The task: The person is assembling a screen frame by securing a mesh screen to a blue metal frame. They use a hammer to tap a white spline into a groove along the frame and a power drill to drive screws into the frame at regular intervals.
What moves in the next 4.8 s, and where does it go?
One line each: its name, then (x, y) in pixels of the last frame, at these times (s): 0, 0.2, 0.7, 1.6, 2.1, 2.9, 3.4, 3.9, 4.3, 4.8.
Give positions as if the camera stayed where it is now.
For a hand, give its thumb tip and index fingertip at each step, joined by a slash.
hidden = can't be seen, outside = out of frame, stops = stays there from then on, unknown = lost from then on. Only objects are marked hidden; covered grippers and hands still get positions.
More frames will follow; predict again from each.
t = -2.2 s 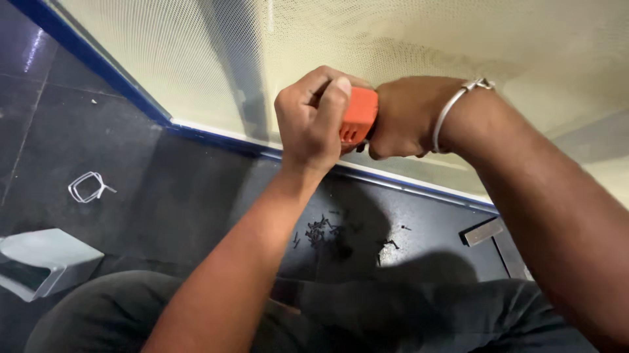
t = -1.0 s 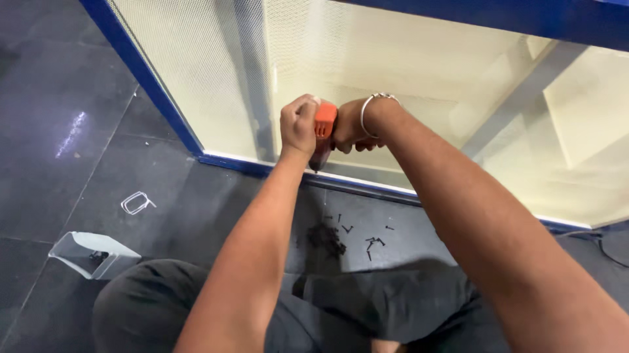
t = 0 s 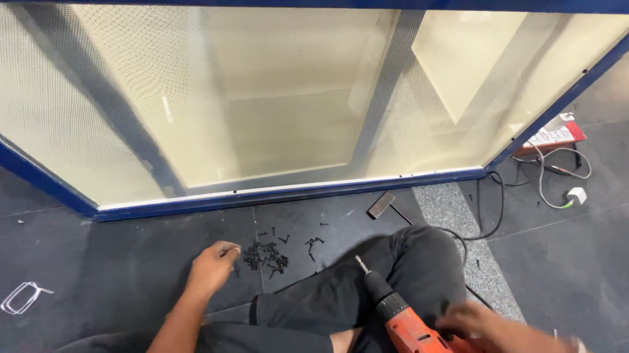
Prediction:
orange power drill: (413, 329) (387, 271) stops
metal try square: (387, 203) (387, 203) (382, 206) (271, 181) (286, 149) (255, 165) (263, 179) (251, 172) (261, 193) (255, 164)
left hand: (241, 246)/(240, 244) (238, 246)/(237, 245) (220, 215)/(224, 218) (233, 192)/(243, 207) (234, 194)/(241, 207) (234, 196)/(239, 206) stops
right hand: (465, 344)/(439, 310) (416, 225)/(408, 208) (395, 229)/(402, 212) (306, 189)/(305, 177) (305, 169)/(310, 162) (287, 182)/(287, 172) (298, 194)/(299, 183) (289, 184)/(288, 174) (298, 199)/(295, 187) (294, 178)/(297, 170)

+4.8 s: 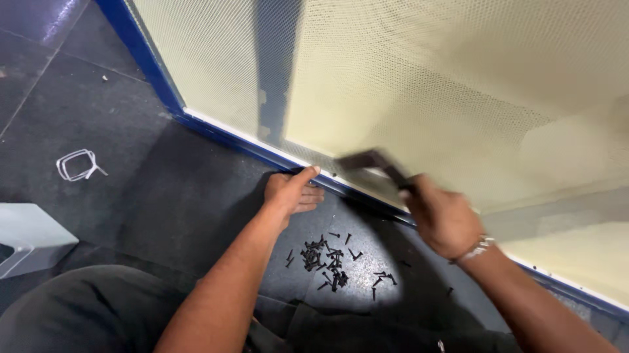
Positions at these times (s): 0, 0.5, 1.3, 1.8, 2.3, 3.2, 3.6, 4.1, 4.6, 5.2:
orange power drill: (441, 346) (441, 346) (441, 346) (441, 346) (441, 346) (417, 202) (419, 202) (417, 195) (379, 121) (378, 117)
metal try square: (375, 160) (379, 161) (372, 164) (413, 245) (402, 260) stops
left hand: (315, 169)/(315, 181) (316, 168)/(315, 182) (319, 168)/(318, 183) (319, 166)/(317, 180) (316, 167)/(315, 180) (324, 171)/(321, 182) (325, 169)/(323, 181) (327, 168)/(325, 180) (407, 99)/(385, 99) (383, 80)/(377, 93)
right hand: (406, 197)/(414, 188) (411, 202)/(420, 189) (402, 202)/(415, 198) (460, 272)/(464, 254) outside (419, 242)/(432, 220) (425, 242)/(438, 225) (428, 235)/(433, 198) (393, 179)/(402, 174) (378, 172)/(405, 174)

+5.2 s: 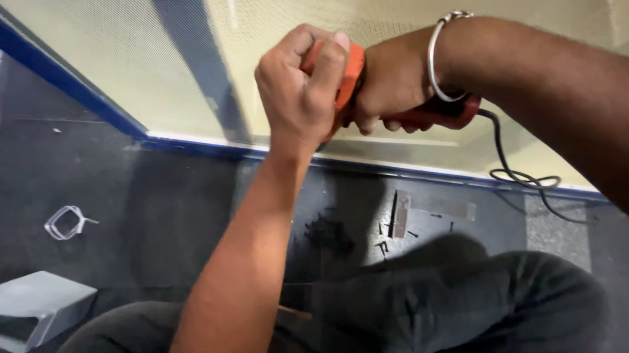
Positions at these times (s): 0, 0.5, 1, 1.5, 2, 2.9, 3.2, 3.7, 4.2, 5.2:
orange power drill: (344, 78) (345, 80) (348, 80) (347, 79) (346, 81) (349, 90) (342, 90) (335, 96) (329, 105) (530, 302)
black screw: hidden hidden hidden hidden hidden hidden hidden (305, 151) (306, 155) (184, 179)
left hand: (338, 39)/(336, 54) (334, 40)/(336, 57) (335, 42)/(336, 65) (335, 37)/(339, 54) (330, 39)/(332, 53) (327, 40)/(330, 50) (328, 37)/(331, 49) (304, 151)/(297, 134) (320, 150)/(305, 139) (256, 187)/(227, 162)
right hand: (361, 131)/(387, 124) (366, 131)/(389, 128) (371, 130)/(394, 128) (375, 125)/(395, 121) (368, 130)/(383, 126) (348, 132)/(375, 116) (352, 126)/(356, 117) (365, 131)/(356, 115) (361, 140)/(356, 120) (531, 334)/(565, 296)

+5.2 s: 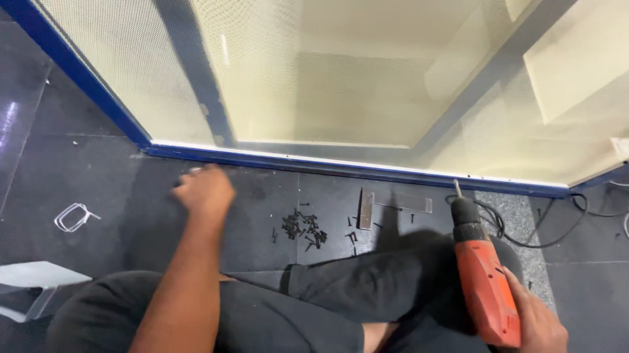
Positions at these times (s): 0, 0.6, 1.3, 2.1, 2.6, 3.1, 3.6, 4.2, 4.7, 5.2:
orange power drill: (484, 282) (478, 277) (442, 288) (413, 281) (410, 303) (399, 248) (371, 163) (340, 119) (312, 87) (302, 89)
black screw: (178, 183) (142, 218) stops
black screw: hidden (298, 189) (315, 177) (321, 178) (320, 204) (319, 171) (301, 160) (298, 161) hidden hidden
left hand: (241, 194)/(216, 173) (308, 191)/(305, 189) (308, 173)/(317, 174) (312, 175)/(322, 178) (317, 199)/(323, 206) (312, 165)/(317, 172) (301, 170)/(307, 159) (290, 168)/(299, 163) (314, 59)/(317, 69) (291, 59)/(299, 67)
right hand: (490, 315)/(509, 272) (485, 296)/(500, 272) (455, 306)/(459, 268) (427, 300)/(432, 261) (450, 311)/(432, 270) (427, 257)/(412, 222) (368, 193)/(381, 173) (336, 150)/(329, 132) (317, 135)/(323, 133) (316, 130)/(329, 126)

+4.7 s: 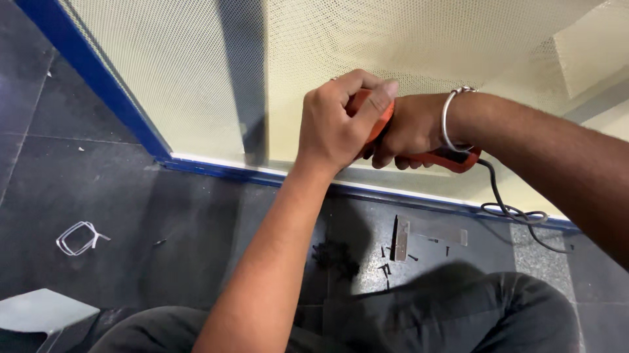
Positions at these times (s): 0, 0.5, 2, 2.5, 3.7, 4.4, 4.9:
orange power drill: (374, 116) (363, 117) (356, 120) (355, 117) (347, 116) (377, 126) (370, 141)
left hand: (390, 89)/(382, 96) (360, 86)/(362, 92) (352, 81)/(359, 86) (350, 83)/(354, 86) (343, 78)/(352, 86) (376, 100)/(377, 102) (42, 43)/(101, 33)
right hand: (371, 168)/(374, 163) (372, 162)/(385, 159) (377, 156)/(394, 148) (371, 156)/(384, 151) (367, 150)/(363, 152) (383, 165)/(377, 162) (384, 177)/(338, 144)

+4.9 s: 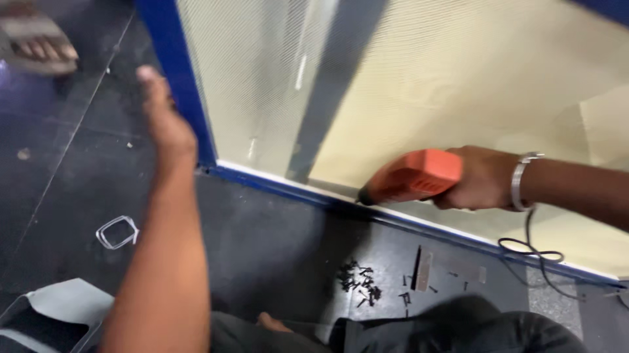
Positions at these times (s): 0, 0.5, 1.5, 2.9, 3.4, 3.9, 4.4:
orange power drill: (415, 176) (453, 189) (468, 200) (465, 209) (421, 188) outside outside
left hand: (133, 51)/(179, 46) (168, 85)/(193, 94) (172, 96)/(203, 111) (184, 106)/(205, 111) (158, 97)/(158, 104) (350, 202)/(345, 193) (346, 190)/(339, 181)
right hand: (426, 213)/(381, 175) (486, 216)/(466, 198) (495, 225)/(482, 209) (481, 236)/(479, 216) (441, 223)/(446, 202) outside outside

